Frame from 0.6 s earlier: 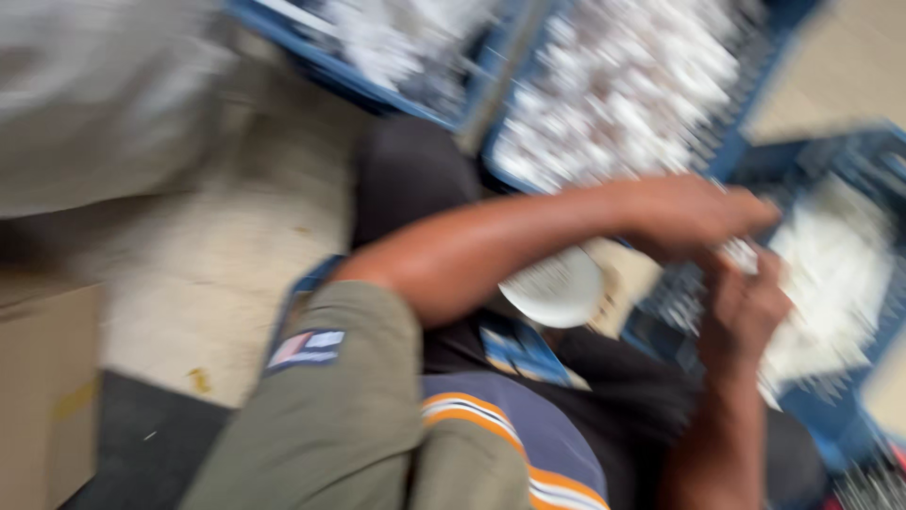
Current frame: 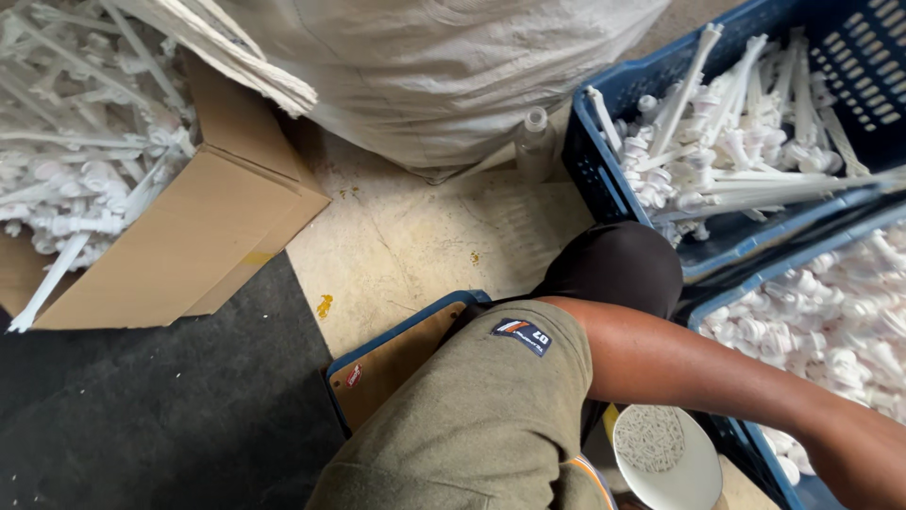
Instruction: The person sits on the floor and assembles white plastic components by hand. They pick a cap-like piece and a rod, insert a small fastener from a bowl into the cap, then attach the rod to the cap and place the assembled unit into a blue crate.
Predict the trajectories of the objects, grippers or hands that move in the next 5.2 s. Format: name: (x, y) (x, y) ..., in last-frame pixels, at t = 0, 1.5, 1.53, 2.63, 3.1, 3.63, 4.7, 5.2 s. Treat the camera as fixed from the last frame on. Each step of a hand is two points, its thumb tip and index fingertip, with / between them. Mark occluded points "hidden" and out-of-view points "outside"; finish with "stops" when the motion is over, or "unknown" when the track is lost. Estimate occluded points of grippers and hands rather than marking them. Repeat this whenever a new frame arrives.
left hand: outside/(893, 502) (838, 145)/(849, 66) (833, 139)/(844, 58) outside outside outside outside unknown
right hand: (825, 400)/(844, 405) outside outside outside (823, 507)/outside (819, 501)/(848, 505) (809, 497)/(837, 494) (806, 494)/(835, 490)

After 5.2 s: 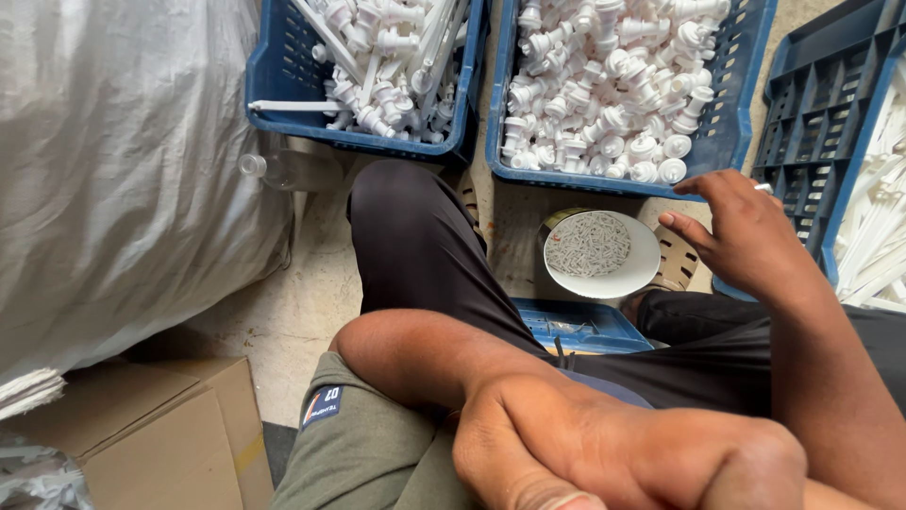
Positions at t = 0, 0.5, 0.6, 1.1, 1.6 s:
dark mobile phone: hidden hidden hidden (439, 396) (386, 444)
right hand: (666, 221)/(683, 192) (666, 219)/(684, 190) (666, 216)/(686, 185) (539, 241)/(546, 205) (523, 185)/(549, 167)

